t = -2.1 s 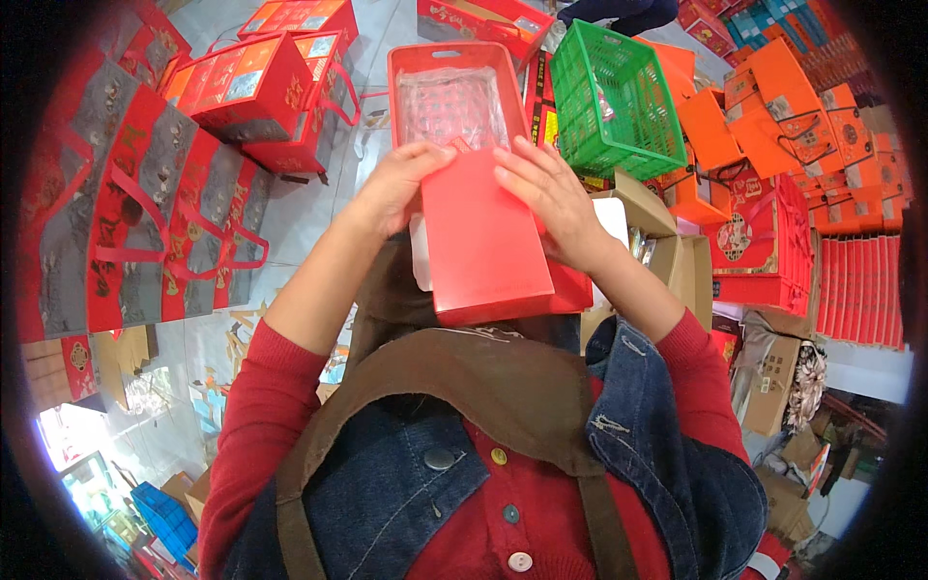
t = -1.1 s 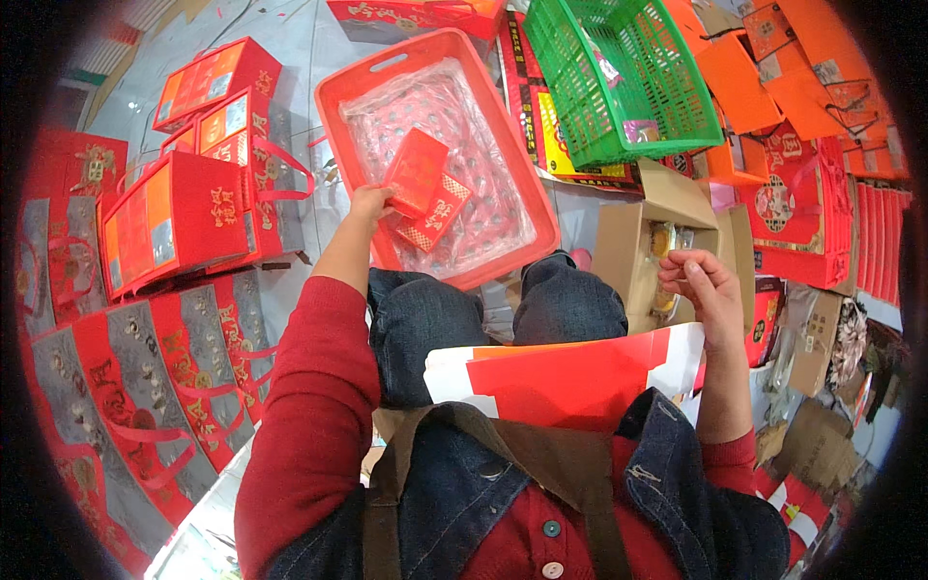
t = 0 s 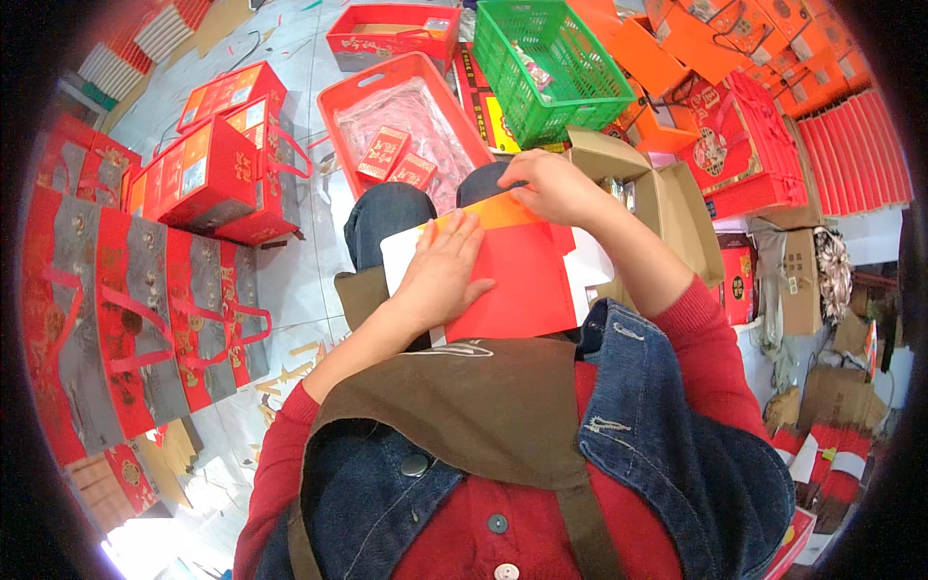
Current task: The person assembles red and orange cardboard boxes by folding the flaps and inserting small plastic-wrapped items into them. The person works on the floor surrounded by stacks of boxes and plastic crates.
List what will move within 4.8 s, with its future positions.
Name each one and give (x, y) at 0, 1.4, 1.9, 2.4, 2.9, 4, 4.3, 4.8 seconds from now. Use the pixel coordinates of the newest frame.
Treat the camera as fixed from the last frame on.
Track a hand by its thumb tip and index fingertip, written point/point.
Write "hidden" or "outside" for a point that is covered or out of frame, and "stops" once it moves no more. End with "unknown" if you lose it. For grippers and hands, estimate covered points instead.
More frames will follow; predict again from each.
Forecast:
orange cardboard box: (486, 215) (470, 219) (450, 105) (445, 228) (462, 253) (457, 267) (443, 235) (446, 241)
flat orange box blank with picture: hidden hidden hidden hidden hidden (415, 194) (396, 173) (375, 150)
stack of flat red and orange box blanks: (508, 283) (485, 289) (484, 276) stops
left hand: (487, 283)/(477, 228) (497, 288)/(478, 252) (480, 273)/(461, 235) (428, 238)/(425, 214) (432, 242)/(396, 200) (429, 301)/(490, 221) (413, 216)/(434, 188) (419, 221)/(393, 198)
right hand: (520, 189)/(511, 179) (431, 201)/(436, 209) (485, 57)/(484, 59) (495, 153)/(487, 124) (461, 199)/(459, 177) (424, 171)/(464, 174) (453, 165)/(465, 124) (449, 197)/(455, 157)

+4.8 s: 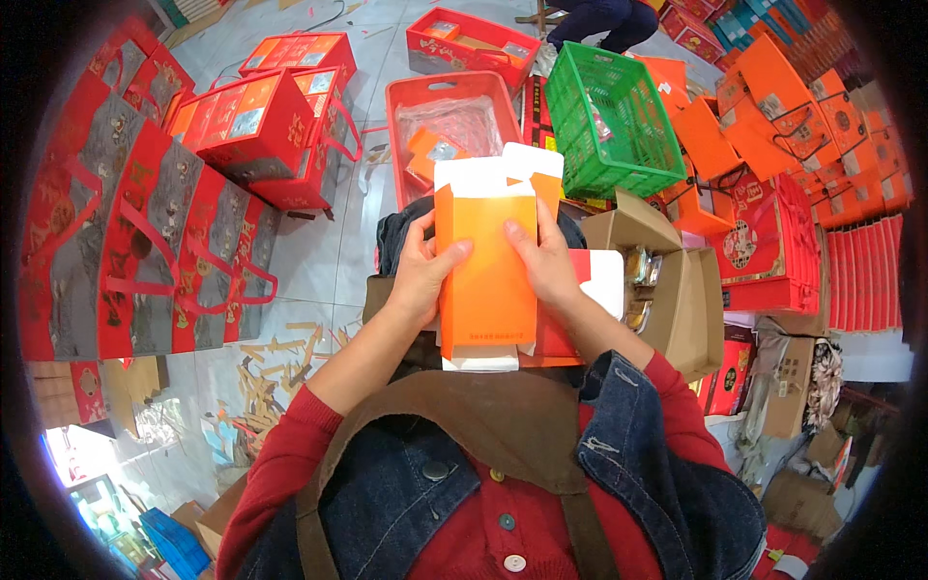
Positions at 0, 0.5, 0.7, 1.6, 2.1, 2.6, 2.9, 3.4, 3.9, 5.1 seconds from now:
orange cardboard box: (487, 270) (482, 289) (489, 286) (496, 292) (493, 307) (493, 313) (496, 311) (494, 313) (472, 257) (465, 274)
flat plain orange box blank: (536, 180) (506, 201) stops
left hand: (469, 244)/(446, 212) (460, 224)/(467, 201) (463, 218)/(464, 202) (493, 263)/(474, 206) (485, 268)/(482, 231) (493, 287)/(493, 241) (483, 281)/(478, 242) (491, 281)/(484, 245) (421, 201)/(419, 192) (423, 222)/(415, 221)
right hand: (503, 229)/(517, 191) (518, 220)/(504, 210) (531, 212)/(525, 180) (519, 241)/(496, 208) (518, 254)/(498, 233) (524, 268)/(503, 238) (557, 249)/(544, 220) (541, 268)/(530, 253) (515, 278)/(521, 225) (615, 272)/(622, 275)

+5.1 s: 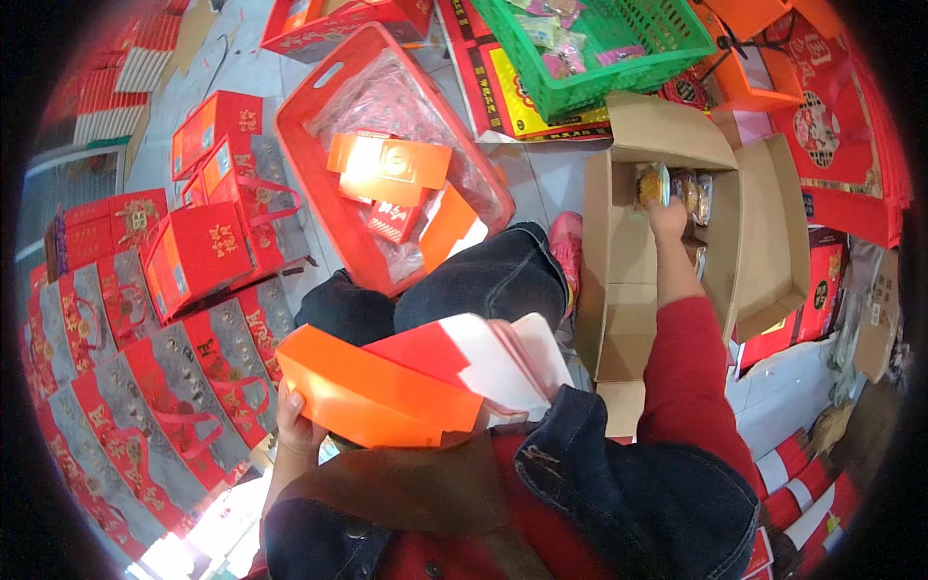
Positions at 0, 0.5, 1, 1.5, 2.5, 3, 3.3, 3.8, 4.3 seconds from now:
orange cardboard box: (377, 391) (351, 372) (363, 409) (311, 451) (384, 454) (409, 409) (382, 459) (384, 469) (382, 469)
plastic-wrapped pastry: (654, 186) (523, 453) (433, 446) hidden hidden hidden hidden hidden hidden
left hand: (293, 396)/(311, 355) (284, 393)/(308, 373) (309, 419)/(325, 405) (309, 464)/(311, 417) (349, 442)/(331, 392) (372, 386)/(380, 364) (341, 421)/(306, 386) (357, 437)/(324, 392) (329, 427)/(317, 403)
right hand: (649, 204)/(660, 203) (559, 466)/(567, 466) (470, 464)/(429, 449) (344, 513)/(343, 444) (366, 442)/(357, 388) (333, 378)/(330, 339) (343, 418)/(344, 389) (359, 446)/(324, 413) (351, 422)/(332, 389)

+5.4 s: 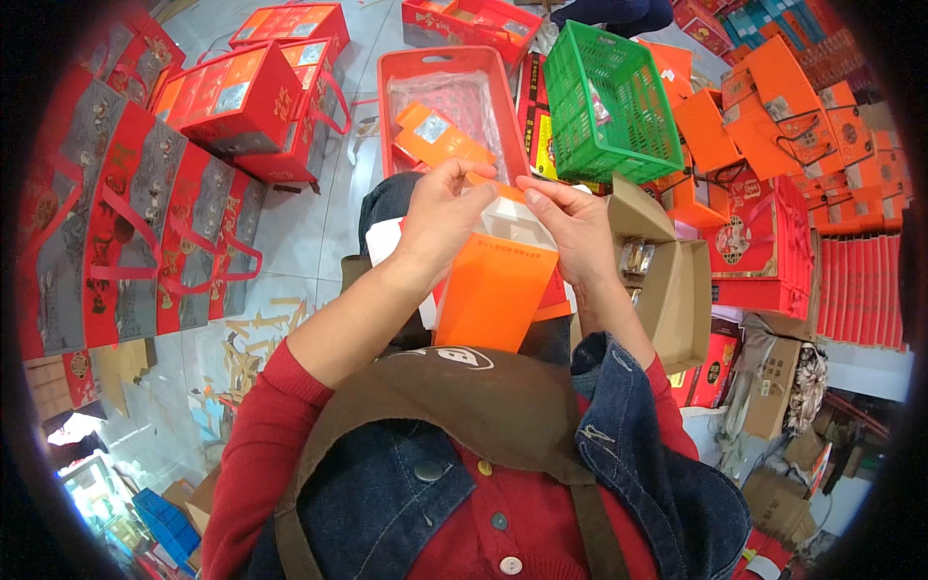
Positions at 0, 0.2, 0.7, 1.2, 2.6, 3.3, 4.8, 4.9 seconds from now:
orange cardboard box: (496, 287) (495, 289) (496, 292) (500, 294) (519, 299) (522, 287) (513, 240) (513, 242)
left hand: (494, 184)/(495, 171) (491, 194)/(494, 176) (497, 183)/(499, 173) (499, 174)/(507, 174) (497, 277)/(486, 226) (488, 259)/(487, 195) (489, 246)/(497, 193) (489, 248)/(495, 188)
right hand: (528, 192)/(518, 182) (524, 195)/(518, 183) (523, 196)/(519, 180) (525, 185)/(511, 161) (567, 194)/(532, 188) (570, 220)/(546, 183) (542, 232)/(528, 202) (543, 232)/(528, 202)

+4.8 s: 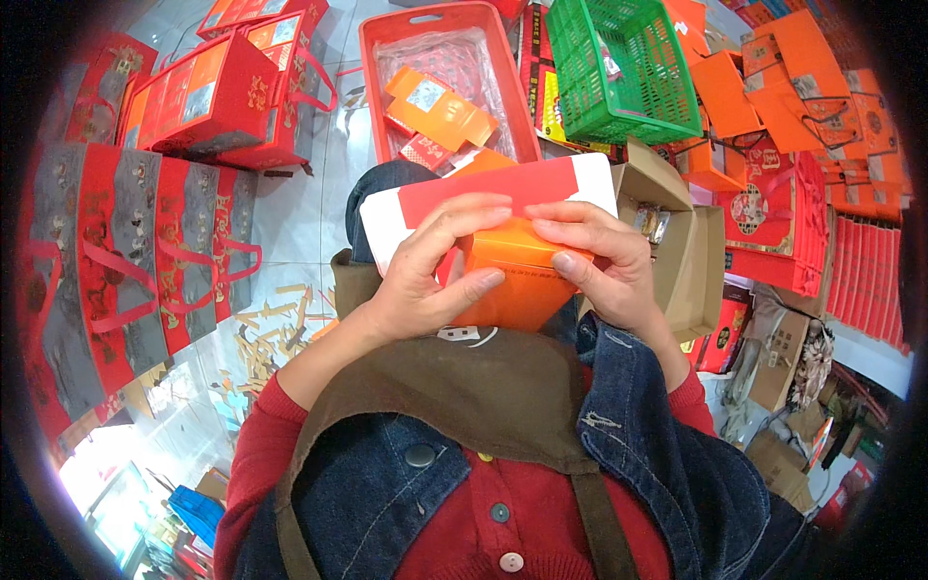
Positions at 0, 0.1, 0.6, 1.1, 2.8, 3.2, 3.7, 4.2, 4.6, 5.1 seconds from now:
orange cardboard box: (522, 271) (522, 273) (515, 280) (510, 280) (506, 285) (515, 302) (515, 307) (519, 305) (514, 303) (507, 299)
left hand: (495, 276)/(502, 216) (495, 277)/(501, 210) (498, 286)/(486, 196) (491, 281)/(488, 216) (488, 254)/(472, 204) (498, 273)/(485, 221) (497, 268)/(486, 225) (501, 269)/(493, 230) (497, 264)/(487, 227) (492, 252)/(485, 218)
right hand: (555, 261)/(540, 226) (556, 259)/(540, 227) (555, 265)/(539, 239) (543, 261)/(519, 240) (525, 244)/(510, 212) (532, 255)/(498, 233) (532, 259)/(500, 240) (537, 256)/(510, 236) (532, 260)/(504, 242) (539, 250)/(514, 227)

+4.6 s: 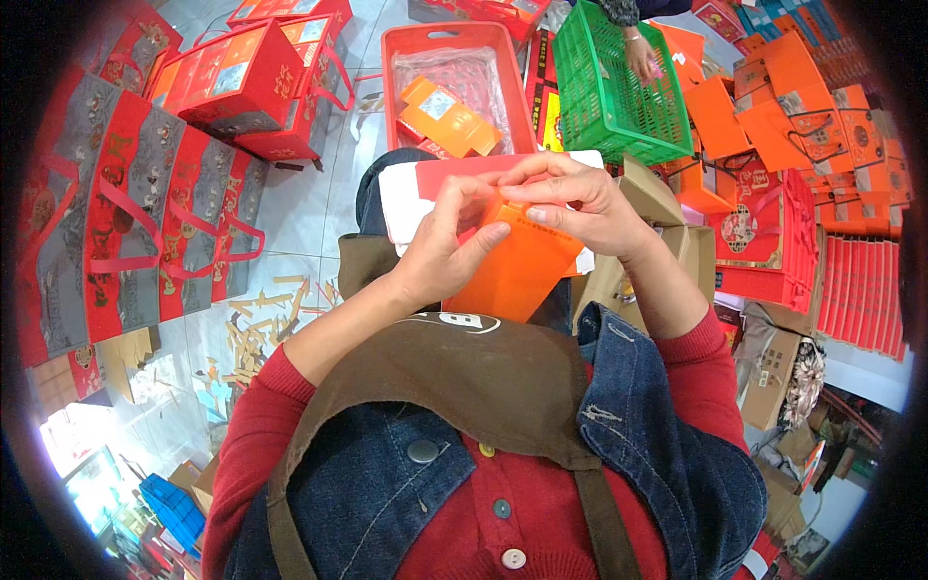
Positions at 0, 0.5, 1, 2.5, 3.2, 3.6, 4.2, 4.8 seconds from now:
orange cardboard box: (515, 261) (508, 260) (507, 262) (476, 183) (379, 57) (506, 60) (504, 49) (496, 84)
left hand: (500, 229)/(494, 193) (497, 216)/(492, 187) (492, 220)/(502, 192) (421, 130)/(405, 114) (373, 84)/(377, 75) (480, 74)/(471, 69) (467, 56)/(465, 49) (539, 173)/(517, 171)
right hand: (534, 218)/(510, 197) (539, 215)/(518, 190) (537, 220)/(516, 190) (499, 234)/(502, 197) (581, 133)/(575, 121) (522, 96)/(520, 73) (561, 54)/(572, 39) (505, 77)/(504, 85)

